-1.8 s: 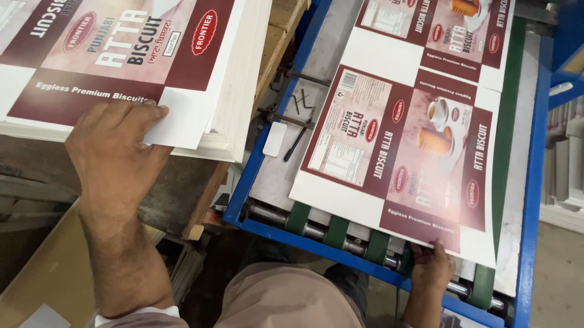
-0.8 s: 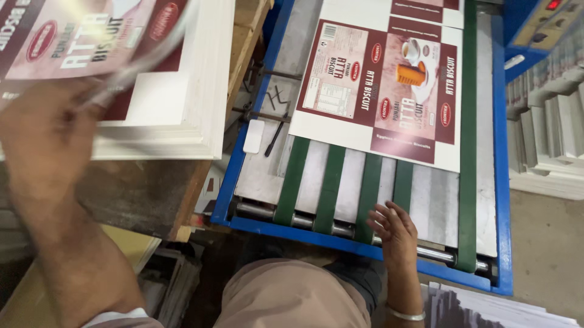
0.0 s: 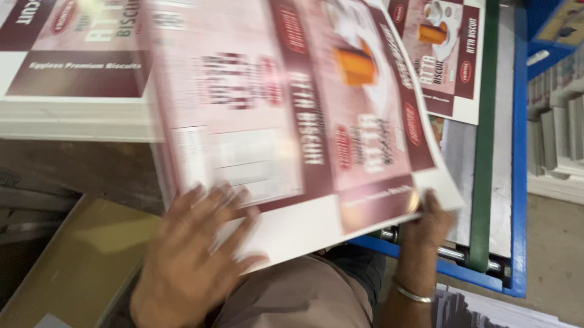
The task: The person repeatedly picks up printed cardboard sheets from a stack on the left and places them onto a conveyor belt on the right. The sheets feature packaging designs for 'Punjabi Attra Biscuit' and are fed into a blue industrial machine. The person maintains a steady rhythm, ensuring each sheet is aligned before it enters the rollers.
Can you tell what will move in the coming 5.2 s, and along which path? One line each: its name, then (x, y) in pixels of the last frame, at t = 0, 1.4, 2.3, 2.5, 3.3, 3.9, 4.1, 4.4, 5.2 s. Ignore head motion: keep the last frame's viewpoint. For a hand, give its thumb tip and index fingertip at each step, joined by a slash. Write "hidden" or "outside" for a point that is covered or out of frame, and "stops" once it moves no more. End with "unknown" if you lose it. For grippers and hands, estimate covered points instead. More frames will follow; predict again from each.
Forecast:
printed biscuit carton sheet: (301, 109) (394, 131) (415, 18) stops
printed biscuit carton sheet: (55, 23) (59, 18) hidden hidden (385, 151) (393, 159) (393, 144) (395, 131) outside
printed biscuit carton sheet: hidden hidden hidden hidden (80, 12) (67, 9) (65, 6) (66, 4) outside
left hand: (264, 248)/(249, 201) (182, 119)/(171, 108) unknown
right hand: (428, 192)/(436, 180) (443, 219)/(439, 213) (371, 191)/(365, 179) (329, 187)/(323, 159) (462, 241)/(470, 239) (475, 237)/(482, 238) (467, 225)/(467, 223) (451, 225)/(443, 220) (417, 222)/(410, 213)

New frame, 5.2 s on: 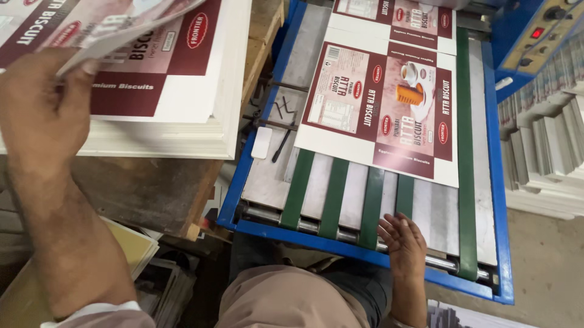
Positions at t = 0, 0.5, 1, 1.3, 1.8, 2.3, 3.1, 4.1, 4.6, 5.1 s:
printed biscuit carton sheet: (59, 18) (117, 63) (287, 115) (373, 155) (373, 161) (377, 131) (359, 26) stops
printed biscuit carton sheet: (128, 68) (128, 68) (128, 68) (56, 28) (67, 26) (66, 34) (47, 31) (373, 155) (370, 177) (374, 151)
printed biscuit carton sheet: hidden hidden hidden hidden hidden hidden (125, 76) (52, 39) (59, 37) (63, 31)
left hand: (98, 89)/(98, 67) (244, 175)/(243, 146) (235, 231)/(222, 196) (174, 122)/(164, 91) (171, 117)/(165, 103) (173, 130)/(168, 110) (106, 85)/(103, 72) (162, 126)/(149, 97) (159, 129)/(149, 107) (162, 128)/(150, 117)
right hand: (405, 222)/(398, 214) (331, 201)/(319, 177) (412, 197)/(423, 187) (447, 233)/(456, 232) (448, 248)/(455, 242) (444, 206)/(442, 200) (398, 204)/(390, 195) (456, 227)/(465, 228) (453, 268)/(454, 264) (456, 225)/(456, 227)

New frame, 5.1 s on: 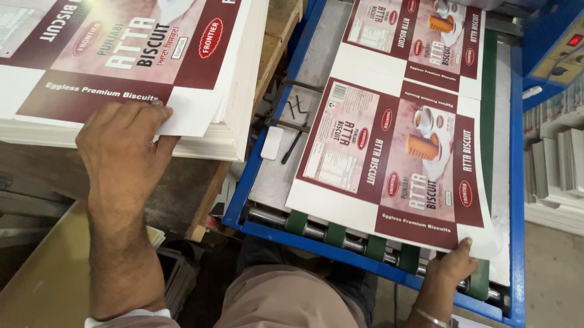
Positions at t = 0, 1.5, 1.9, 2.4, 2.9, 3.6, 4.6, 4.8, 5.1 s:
printed biscuit carton sheet: (389, 159) (399, 29) (399, 29) (399, 29) (399, 29) (399, 29) (399, 29) (399, 29) hidden
printed biscuit carton sheet: (82, 27) (188, 79) (342, 122) (394, 178) (387, 172) (436, 33) stops
printed biscuit carton sheet: hidden (8, 34) (8, 34) (89, 26) (87, 22) (91, 39) (307, 113) (387, 133) (389, 176)
printed biscuit carton sheet: hidden hidden hidden hidden hidden hidden (69, 19) (69, 19) (75, 5)
left hand: (176, 129)/(165, 118) (316, 235)/(319, 192) (249, 262)/(253, 231) (191, 128)/(183, 93) (186, 127)/(174, 110) (168, 131)/(167, 98) (261, 284)/(257, 239) (196, 154)/(181, 111) (177, 128)/(171, 98)
right hand: (469, 240)/(469, 242) (354, 196)/(353, 173) (437, 210)/(446, 200) (467, 270)/(474, 268) (468, 254)/(478, 254) (420, 228)/(411, 222) (430, 214)/(437, 203) (464, 240)/(474, 240) (468, 264)/(473, 262)

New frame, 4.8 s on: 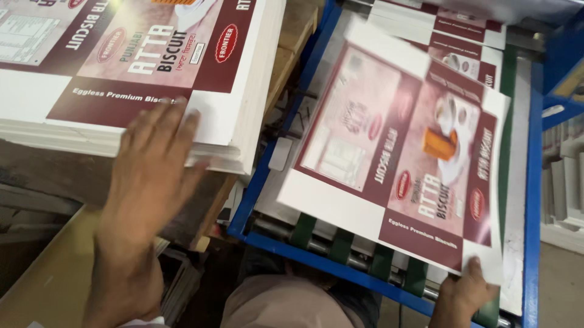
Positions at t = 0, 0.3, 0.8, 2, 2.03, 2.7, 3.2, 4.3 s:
printed biscuit carton sheet: (400, 150) (402, 190) (398, 219) (482, 50) stops
printed biscuit carton sheet: (100, 35) (108, 27) (107, 11) (110, 38) (112, 40) (111, 22) (259, 142) (398, 192)
printed biscuit carton sheet: hidden hidden hidden hidden hidden hidden (53, 38) (83, 26)
left hand: (212, 167)/(200, 125) (194, 140)/(189, 111) (189, 133)/(183, 119) (182, 148)/(175, 132) (182, 148)/(176, 132) (126, 131)/(130, 105) (335, 293)/(339, 241) (176, 144)/(167, 126)
right hand: (474, 260)/(484, 260) (478, 284)/(483, 282) (476, 298)/(485, 293) (405, 292)/(399, 282) (405, 293)/(400, 283) (400, 269)/(393, 260) (371, 216)/(367, 197) (456, 271)/(461, 270)

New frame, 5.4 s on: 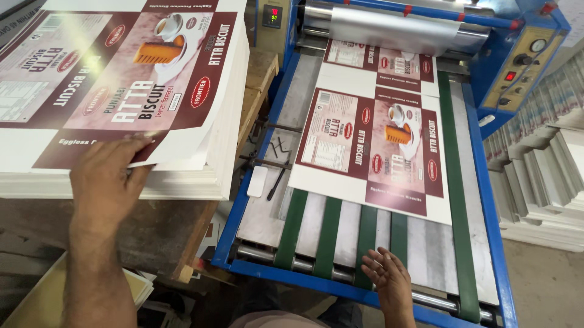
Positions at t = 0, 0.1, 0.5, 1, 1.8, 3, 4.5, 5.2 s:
printed biscuit carton sheet: (96, 77) (98, 79) (185, 115) (349, 160) (357, 202) (369, 64) stops
printed biscuit carton sheet: hidden hidden (68, 73) (68, 73) (75, 76) (91, 74) (366, 206) (366, 178)
left hand: (147, 163)/(146, 138) (141, 153)/(138, 131) (290, 232)/(292, 196) (195, 187)/(177, 150) (180, 163)/(158, 148) (152, 166)/(151, 151) (178, 169)/(167, 144) (173, 172)/(165, 150)
right hand: (388, 256)/(380, 250) (386, 252)/(378, 245) (334, 228)/(320, 215) (436, 237)/(445, 229) (448, 287)/(455, 282) (396, 257)/(388, 251) (456, 288)/(462, 284) (449, 253)/(452, 257)

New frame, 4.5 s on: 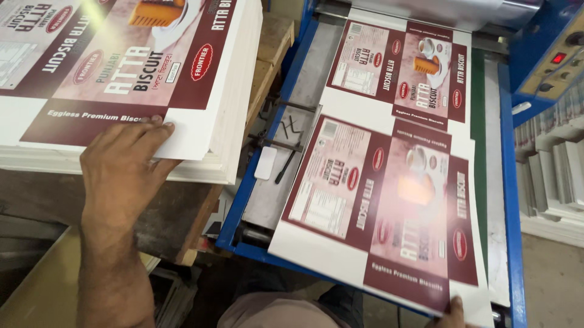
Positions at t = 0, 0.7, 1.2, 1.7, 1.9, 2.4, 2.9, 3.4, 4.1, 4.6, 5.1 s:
printed biscuit carton sheet: (379, 208) (386, 183) (408, 137) stops
printed biscuit carton sheet: (82, 46) (76, 46) (79, 43) (82, 45) (83, 48) (242, 128) (380, 173) (375, 194) (393, 151) stops
printed biscuit carton sheet: hidden hidden hidden hidden hidden (59, 43) (68, 48) (68, 54) (84, 51) (84, 52) (187, 103)
left hand: (179, 154)/(168, 126) (175, 156)/(166, 133) (161, 166)/(156, 129) (125, 126)/(126, 102) (152, 140)/(154, 114) (288, 314)/(286, 258) (170, 161)/(164, 127) (156, 154)/(151, 136) (155, 168)/(155, 136) (119, 143)/(118, 120) (311, 276)/(308, 229)
right hand: (458, 287)/(464, 283) (456, 253)/(458, 256) (418, 254)/(410, 248) (409, 249)/(400, 241) (387, 231)/(379, 217) (382, 206)/(384, 193) (464, 257)/(474, 255) (464, 291)/(472, 282) (423, 249)/(415, 244) (407, 246)/(399, 238) (331, 220)/(327, 205)

